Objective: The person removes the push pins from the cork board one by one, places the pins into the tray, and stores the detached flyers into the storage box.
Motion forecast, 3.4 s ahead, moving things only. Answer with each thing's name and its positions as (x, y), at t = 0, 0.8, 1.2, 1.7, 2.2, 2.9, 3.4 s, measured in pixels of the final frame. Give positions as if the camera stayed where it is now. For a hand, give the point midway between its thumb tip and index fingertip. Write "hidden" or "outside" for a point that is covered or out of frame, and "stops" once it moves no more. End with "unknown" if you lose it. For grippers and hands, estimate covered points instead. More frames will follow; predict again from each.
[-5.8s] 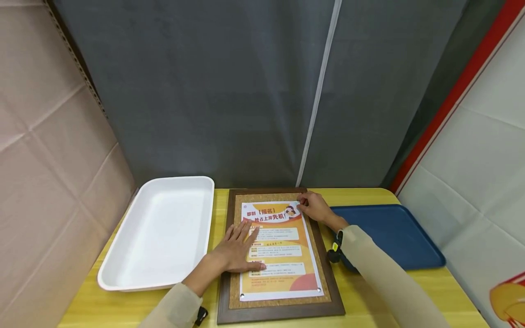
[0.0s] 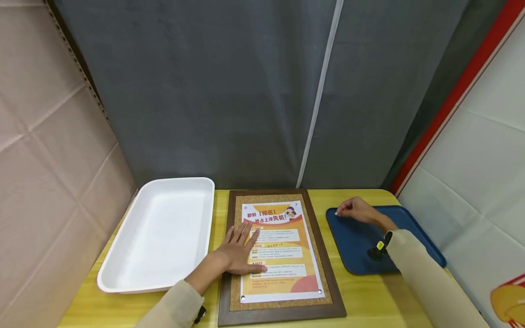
right hand: (340, 215) (343, 220) (343, 220) (340, 215) (332, 211) (314, 208) (303, 208)

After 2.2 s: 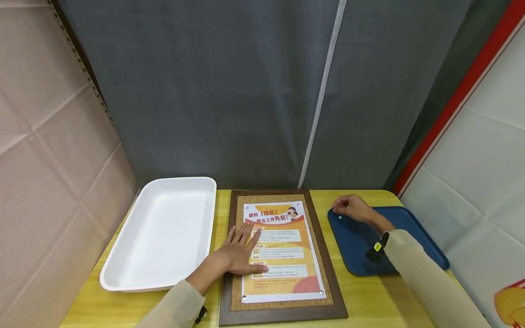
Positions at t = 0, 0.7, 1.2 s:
right hand: (334, 211) (315, 209) (305, 209)

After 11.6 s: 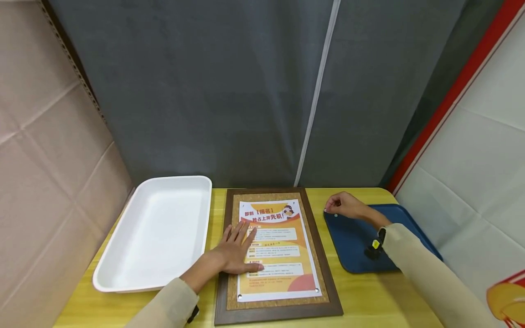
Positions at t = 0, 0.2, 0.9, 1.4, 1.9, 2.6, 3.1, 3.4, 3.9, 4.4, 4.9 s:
small white push pin: (325, 210) (331, 211) (340, 216) (339, 217) (340, 218) (339, 218) hidden hidden hidden (339, 217) (339, 217)
right hand: (328, 212) (334, 213) (343, 217) (344, 219) (343, 219) (342, 218) (332, 223) (327, 227) (320, 238) (312, 256) (312, 275)

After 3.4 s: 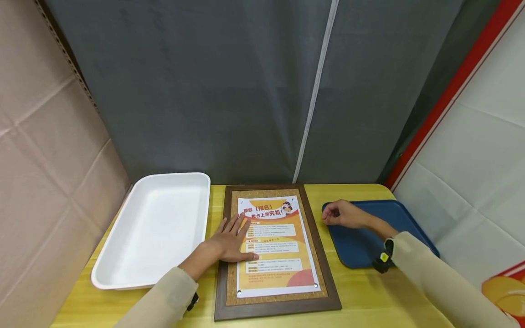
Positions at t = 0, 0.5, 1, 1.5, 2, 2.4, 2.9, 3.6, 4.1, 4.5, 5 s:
right hand: (326, 224) (318, 235) (311, 253) (310, 271) (314, 283) (316, 287) stops

